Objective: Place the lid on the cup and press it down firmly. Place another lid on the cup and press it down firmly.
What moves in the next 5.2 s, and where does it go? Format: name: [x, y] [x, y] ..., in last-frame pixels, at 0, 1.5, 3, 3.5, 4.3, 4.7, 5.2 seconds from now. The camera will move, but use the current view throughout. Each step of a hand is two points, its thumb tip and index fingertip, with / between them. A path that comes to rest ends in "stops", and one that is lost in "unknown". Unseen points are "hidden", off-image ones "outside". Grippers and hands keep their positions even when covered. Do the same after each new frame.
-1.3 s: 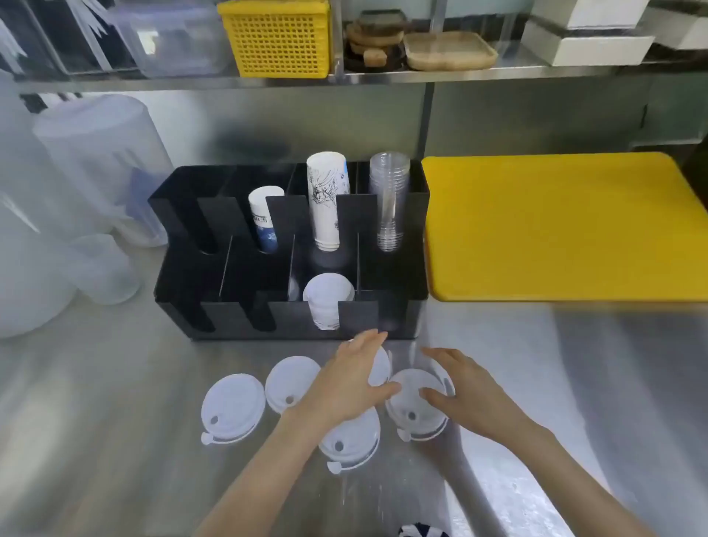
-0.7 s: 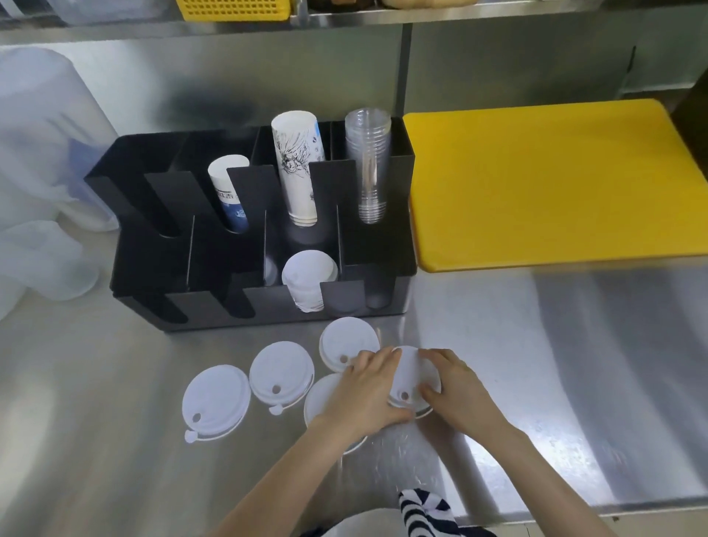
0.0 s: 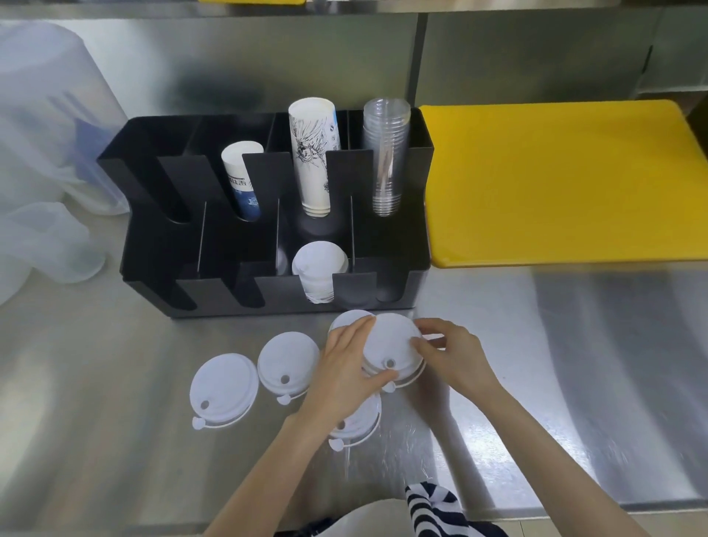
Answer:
white plastic cup lid: [393, 348] [373, 338] [371, 338] [376, 338] stops
left hand: [396, 363]/[373, 309] [370, 355]/[357, 312] [355, 353]/[356, 316] [379, 375]/[344, 315] [360, 375]/[338, 337] [364, 337]/[355, 321] [362, 340]/[356, 324]
right hand: [413, 334]/[408, 320] [394, 322]/[388, 313] [387, 331]/[392, 320] [373, 336]/[394, 302] [371, 356]/[388, 307] [362, 357]/[386, 308] [367, 363]/[387, 315]

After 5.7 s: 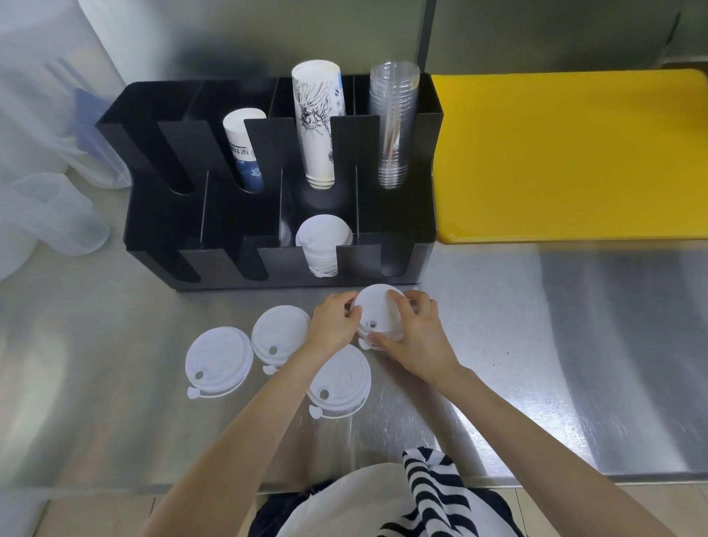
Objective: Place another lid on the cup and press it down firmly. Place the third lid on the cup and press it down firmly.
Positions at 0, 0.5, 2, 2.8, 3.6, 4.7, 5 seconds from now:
white plastic cup lid: [340, 381] [340, 381] [373, 326] [388, 313] [379, 321] [369, 329] [369, 329]
white plastic cup lid: [281, 335] [281, 335] [281, 335] [281, 335] [281, 335] [298, 321] [328, 317]
left hand: [357, 305]/[359, 292] [362, 308]/[360, 293] [347, 316]/[348, 310] [362, 307]/[364, 299] [347, 316]/[339, 293] [308, 334]/[280, 291] [317, 309]/[299, 288]
right hand: [367, 332]/[391, 288] [369, 334]/[393, 289] [394, 311]/[395, 300] [409, 299]/[409, 294] [389, 300]/[384, 281] [314, 317]/[320, 293] [353, 304]/[352, 293]

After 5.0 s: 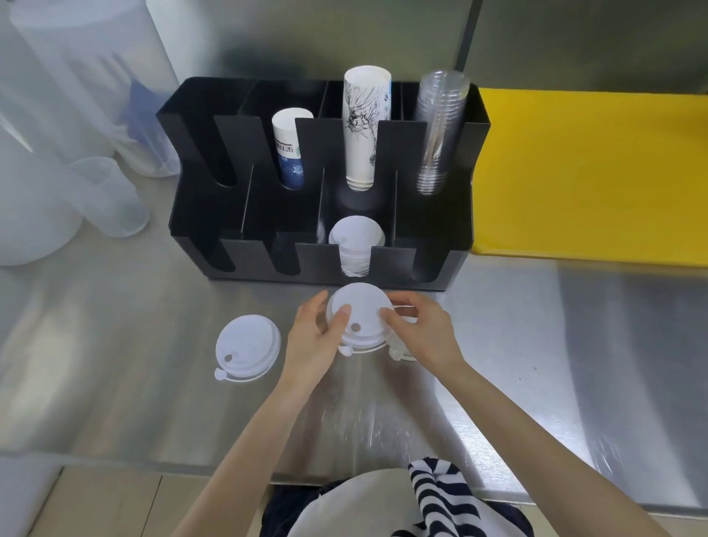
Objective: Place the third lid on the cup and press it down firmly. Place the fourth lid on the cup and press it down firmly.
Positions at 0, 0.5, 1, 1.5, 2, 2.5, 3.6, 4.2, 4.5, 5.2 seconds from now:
white plastic cup lid: [360, 316] [412, 315] [413, 321] [411, 323] [368, 325] [345, 322] [348, 322] hidden hidden hidden
white plastic cup lid: [248, 347] [248, 347] [248, 347] [248, 347] [248, 347] [248, 347] [276, 336] [346, 324] [364, 321] [364, 324]
left hand: [349, 307]/[331, 286] [389, 311]/[389, 290] [390, 318]/[394, 297] [388, 319]/[390, 298] [356, 335]/[351, 301] [312, 329]/[295, 285] [267, 340]/[249, 296] [314, 319]/[317, 308] [330, 312]/[335, 303] [333, 313]/[337, 304]
right hand: [383, 306]/[382, 295] [439, 304]/[434, 292] [433, 318]/[435, 299] [429, 319]/[431, 304] [385, 328]/[389, 305] [335, 310]/[346, 278] [284, 326]/[284, 314] [362, 305]/[364, 299] [383, 300]/[381, 295] [384, 308]/[384, 301]

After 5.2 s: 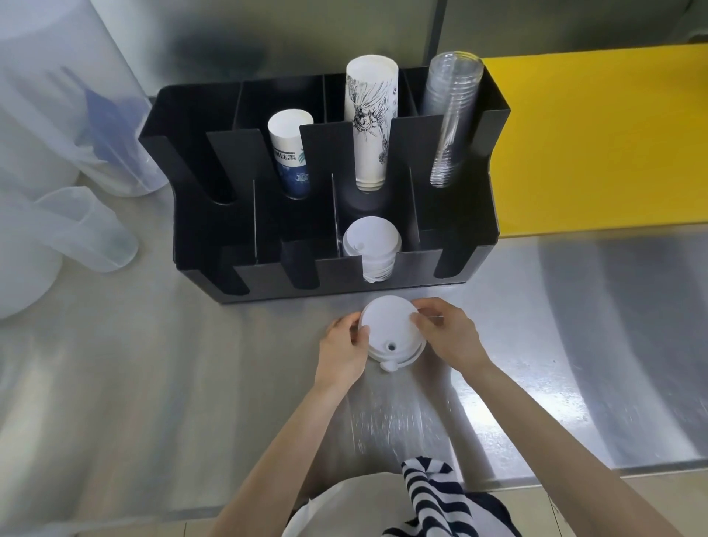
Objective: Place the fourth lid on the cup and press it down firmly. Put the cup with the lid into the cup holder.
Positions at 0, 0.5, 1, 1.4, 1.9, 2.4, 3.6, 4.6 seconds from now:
white plastic cup lid: [392, 328] [390, 331] [372, 325] [364, 333] [358, 326] [358, 265] [379, 224] [378, 235]
left hand: [364, 325]/[363, 313] [363, 322]/[365, 313] [342, 324]/[340, 313] [334, 343]/[332, 323] [332, 338]/[323, 297] [364, 306]/[323, 235] [379, 244]/[356, 185] [377, 260]/[360, 190]
right hand: [415, 312]/[412, 304] [417, 314]/[411, 312] [399, 327]/[400, 323] [366, 374]/[365, 395] [368, 369]/[364, 383] [365, 307]/[360, 326] [374, 255]/[364, 267] [373, 263]/[366, 278]

